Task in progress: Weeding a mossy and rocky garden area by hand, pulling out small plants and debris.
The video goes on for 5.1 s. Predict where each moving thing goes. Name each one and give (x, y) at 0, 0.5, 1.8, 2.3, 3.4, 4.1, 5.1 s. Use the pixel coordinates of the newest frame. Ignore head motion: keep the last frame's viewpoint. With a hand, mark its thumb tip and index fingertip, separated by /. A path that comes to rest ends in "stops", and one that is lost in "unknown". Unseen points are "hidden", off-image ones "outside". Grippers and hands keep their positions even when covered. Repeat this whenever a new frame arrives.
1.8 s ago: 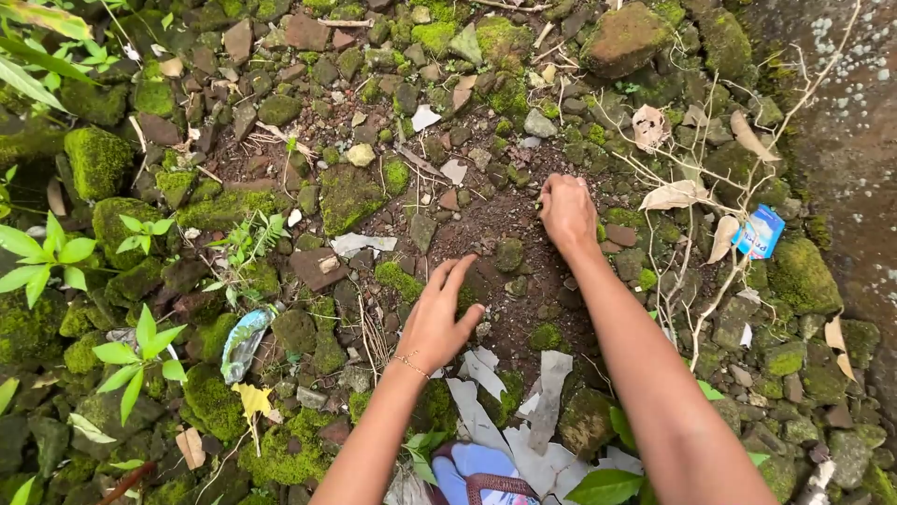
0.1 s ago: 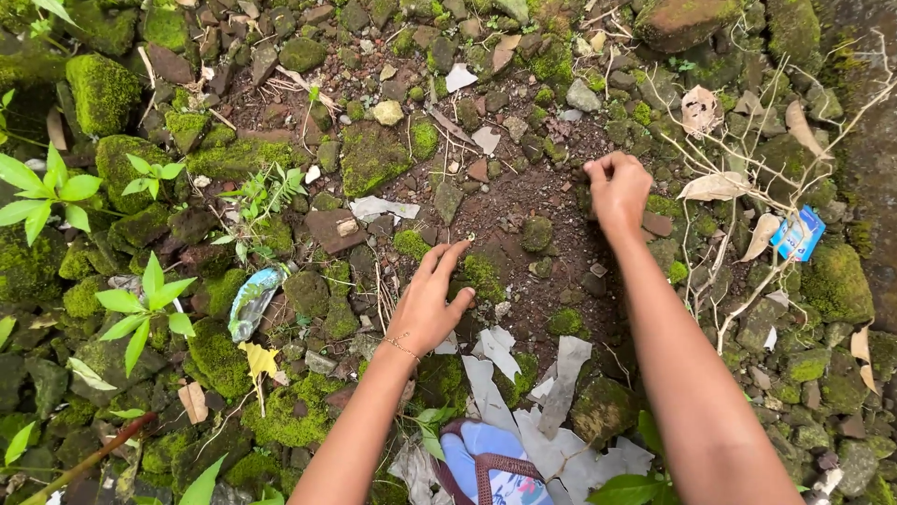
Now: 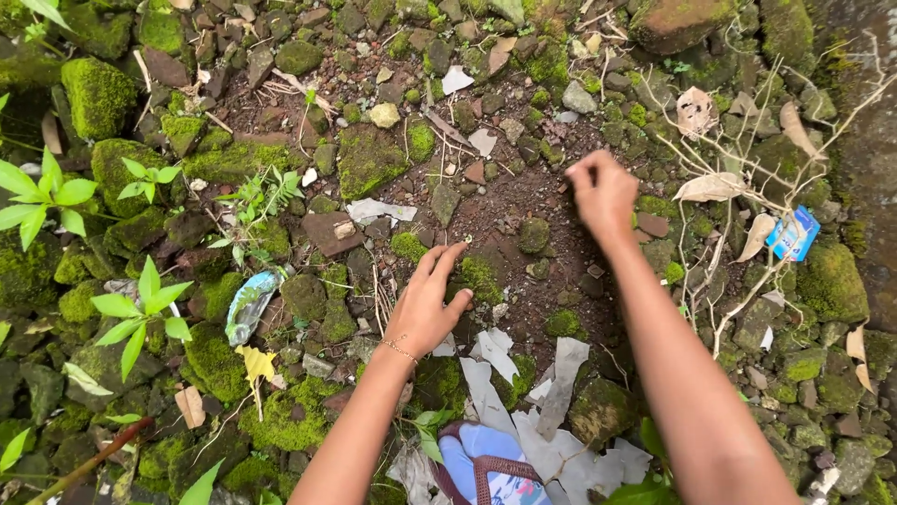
left hand: (468, 299)/(466, 248) (461, 300)/(459, 252) (504, 323)/(505, 277) (499, 328)/(501, 285) (496, 330)/(497, 288) (469, 326)/(470, 289) (469, 329)/(471, 292)
right hand: (557, 180)/(565, 181) (523, 193)/(522, 192) (553, 270)/(554, 259) (564, 316)/(560, 302) (523, 297)/(520, 284) (482, 329)/(475, 309) (500, 331)/(495, 333)

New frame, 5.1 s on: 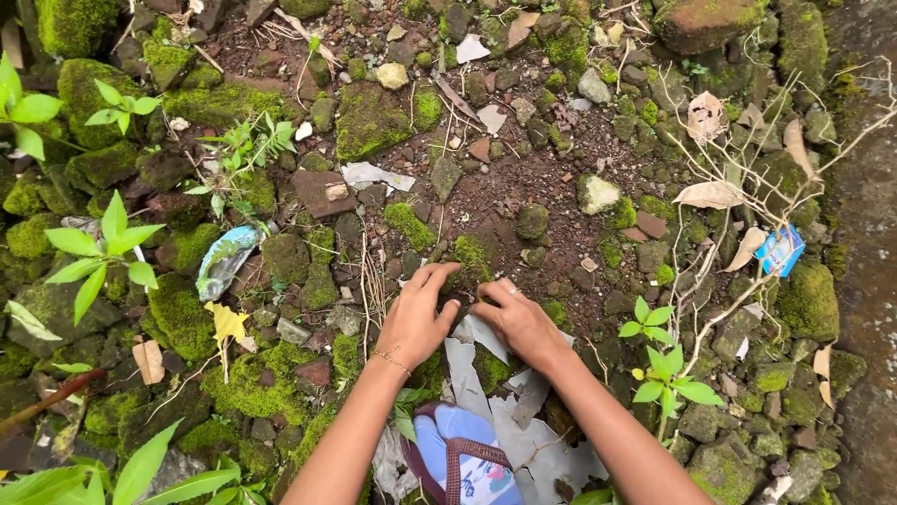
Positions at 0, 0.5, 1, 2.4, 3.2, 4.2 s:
right hand: (483, 313)/(477, 315) (482, 295)/(477, 287) (486, 283)/(490, 285) (487, 265)/(487, 262) (457, 315)/(467, 313) (619, 228)/(619, 230)

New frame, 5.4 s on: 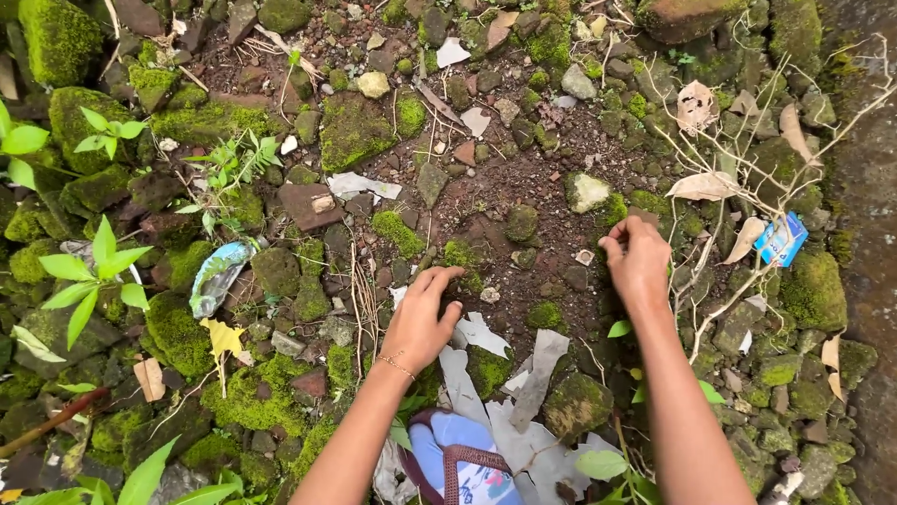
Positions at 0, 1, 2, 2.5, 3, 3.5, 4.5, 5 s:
left hand: (455, 307)/(463, 272) (492, 233)/(507, 192) (473, 230)/(484, 188) (465, 208)/(477, 172) (468, 182)/(483, 152) (470, 170)/(485, 142) (360, 188)/(369, 146) (119, 331)/(98, 245)
right hand: (599, 248)/(610, 245) (636, 174)/(628, 158) (572, 119)/(583, 114) (563, 117)/(568, 115) (595, 86)/(595, 87) (667, 82)/(680, 72) (445, 106)/(453, 104) (307, 165)/(329, 179)

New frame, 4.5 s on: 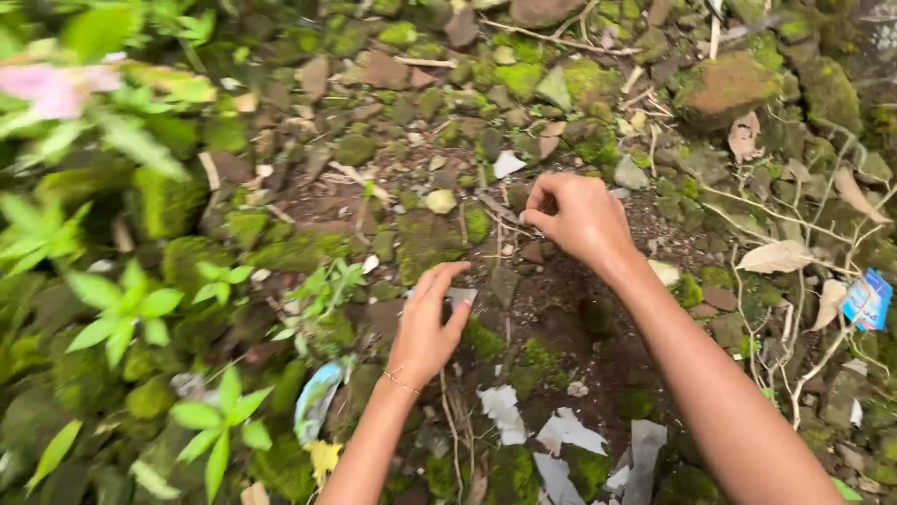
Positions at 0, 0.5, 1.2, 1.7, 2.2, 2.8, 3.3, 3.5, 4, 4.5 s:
left hand: (462, 303)/(467, 264) (322, 491)/(306, 416) unknown
right hand: (528, 219)/(534, 216) (440, 305)/(454, 312) outside outside (662, 32)/outside (647, 40)/(652, 33) (569, 145)/(579, 139) (556, 152)/(564, 146) (560, 139)/(559, 140) (571, 147)/(575, 134)

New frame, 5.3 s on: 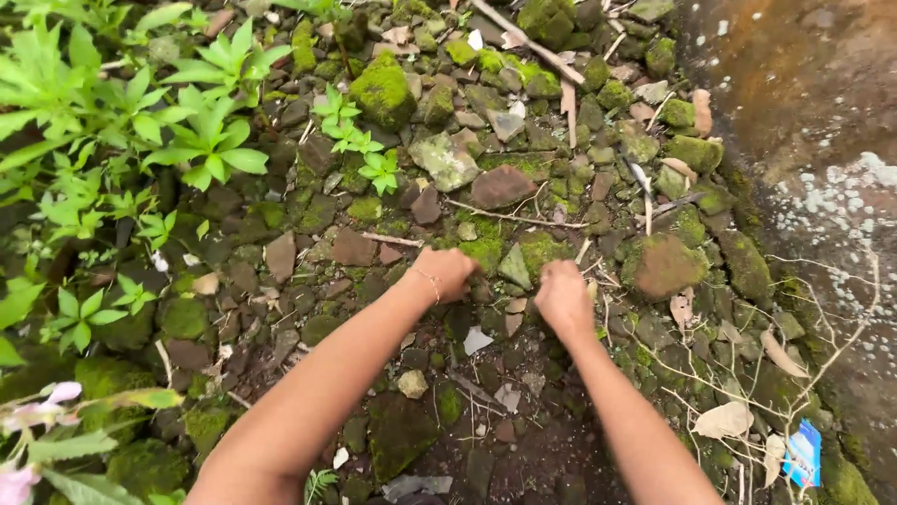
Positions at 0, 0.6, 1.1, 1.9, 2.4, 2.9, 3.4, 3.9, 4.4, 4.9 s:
left hand: (470, 286)/(474, 273) (443, 280)/(446, 266) (434, 279)/(436, 264) (445, 273)/(448, 262) (439, 271)/(441, 265) (441, 273)/(446, 269) (461, 280)/(466, 274) (447, 275)/(453, 269) (461, 252)/(480, 237) (488, 240)/(506, 221)
right hand: (553, 278)/(548, 278) (501, 288)/(507, 282) (504, 288)/(506, 287) (469, 304)/(468, 297) (479, 283)/(477, 278) (492, 274)/(495, 273) (494, 340)/(495, 336) (506, 293)/(504, 282) (512, 282)/(513, 273) (526, 246)/(531, 245)

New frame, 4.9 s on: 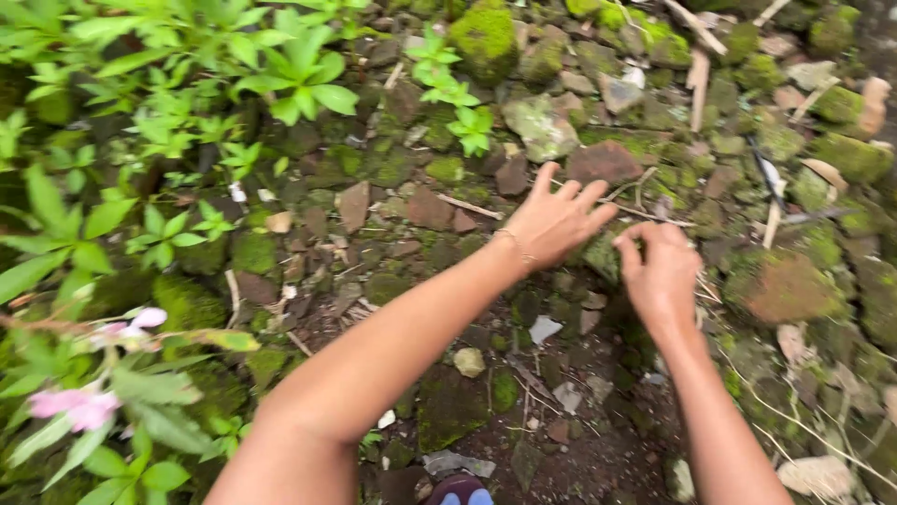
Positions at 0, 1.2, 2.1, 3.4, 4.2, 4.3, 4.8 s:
small green seedling with pointed leaves: (471, 129) (471, 129) (494, 87) (379, 149) (381, 119) (379, 106) (359, 127)
small leafy green seedling: (448, 90) (448, 90) (448, 90) (448, 90) (441, 77) (432, 63) (385, 97)
left hand: (584, 227)/(610, 210) (480, 186)/(466, 167) (499, 108)/(505, 111) (390, 175)/(383, 167) (389, 147)/(384, 137) (387, 133)/(381, 123) (389, 147)/(393, 139)
right hand: (625, 242)/(632, 241) (554, 275)/(552, 277) (540, 214)/(543, 217) (463, 77)/(466, 83) (444, 93)/(442, 91) (425, 89)/(425, 90) (389, 101)/(391, 107)

